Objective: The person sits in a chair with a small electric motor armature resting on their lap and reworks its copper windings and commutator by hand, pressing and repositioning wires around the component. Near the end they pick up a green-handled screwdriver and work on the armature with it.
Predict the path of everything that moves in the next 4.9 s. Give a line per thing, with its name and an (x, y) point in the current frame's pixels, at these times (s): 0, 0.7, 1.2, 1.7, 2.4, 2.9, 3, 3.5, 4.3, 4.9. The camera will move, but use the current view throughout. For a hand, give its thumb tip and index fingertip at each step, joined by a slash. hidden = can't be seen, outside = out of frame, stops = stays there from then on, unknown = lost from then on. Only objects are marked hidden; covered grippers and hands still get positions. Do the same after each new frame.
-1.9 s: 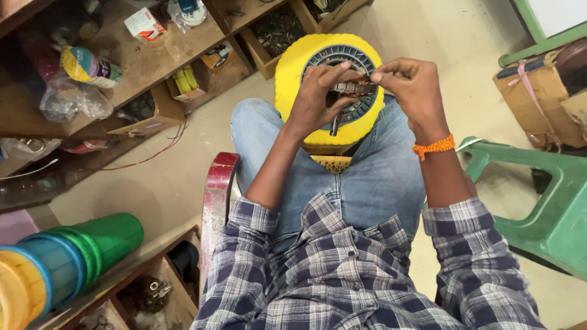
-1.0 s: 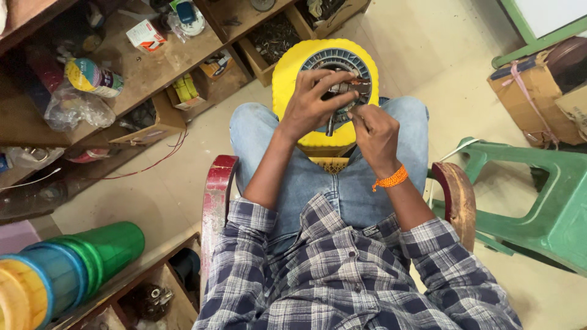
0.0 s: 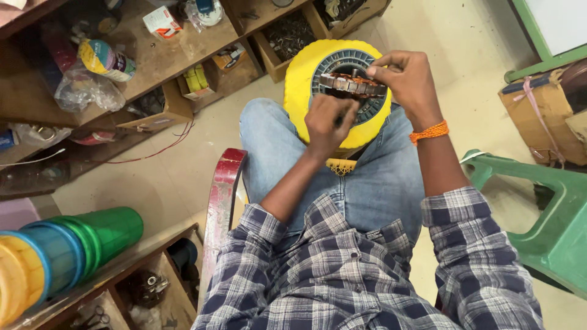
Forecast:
left hand: (357, 104)/(352, 102) (365, 104)/(371, 85) (360, 107)/(355, 107) (354, 97)/(352, 103) (367, 106)/(366, 82) (356, 116)/(363, 107) (362, 113)/(359, 109) (360, 99)/(357, 102) (363, 108)/(368, 83) (360, 104)/(353, 105)
right hand: (370, 71)/(371, 68) (368, 109)/(373, 106) (381, 123)/(385, 120) (369, 66)/(372, 64) (371, 107)/(376, 100) (368, 131)/(371, 130) (374, 128)/(377, 124) (369, 63)/(374, 62) (371, 107)/(376, 103) (372, 129)/(374, 124)

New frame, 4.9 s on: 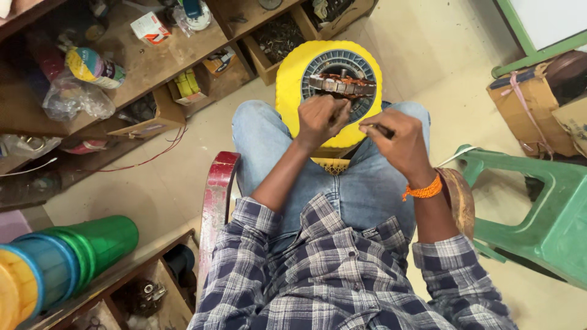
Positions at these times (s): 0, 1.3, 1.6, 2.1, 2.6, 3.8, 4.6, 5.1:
left hand: (351, 103)/(344, 105) (356, 108)/(365, 88) (349, 111)/(358, 103) (347, 102)/(343, 104) (346, 100)/(339, 95) (348, 109)/(356, 77) (283, 85)/(283, 80) outside
right hand: (364, 128)/(366, 123) (358, 105)/(364, 99) (362, 114)/(367, 111) (358, 88)/(363, 85) (364, 70)/(367, 69) (346, 126)/(347, 125) (339, 177)/(335, 173) (323, 167)/(316, 161)

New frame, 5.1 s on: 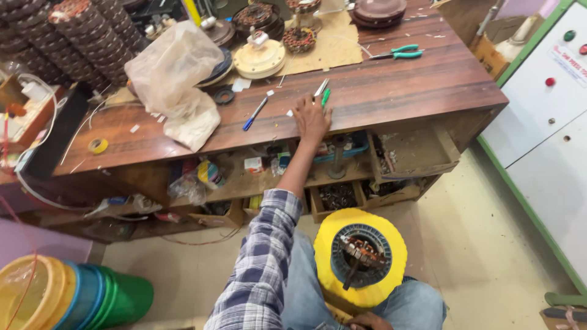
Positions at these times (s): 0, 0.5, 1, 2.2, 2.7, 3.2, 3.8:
green-handled screwdriver: (325, 100) (321, 96) (352, 315) outside (402, 302) (404, 308) (390, 306)
left hand: (335, 105)/(323, 90) (323, 94)/(313, 84) (335, 314)/(344, 301) (365, 283)/(372, 246) (366, 283)/(373, 263) (365, 289)/(375, 265) (364, 284)/(373, 263)
right hand: (337, 317)/(333, 308) (338, 320)/(336, 311) outside/(397, 316) outside/(434, 326) (394, 301)/(411, 301) (395, 306)/(413, 307) (372, 298)/(384, 292)

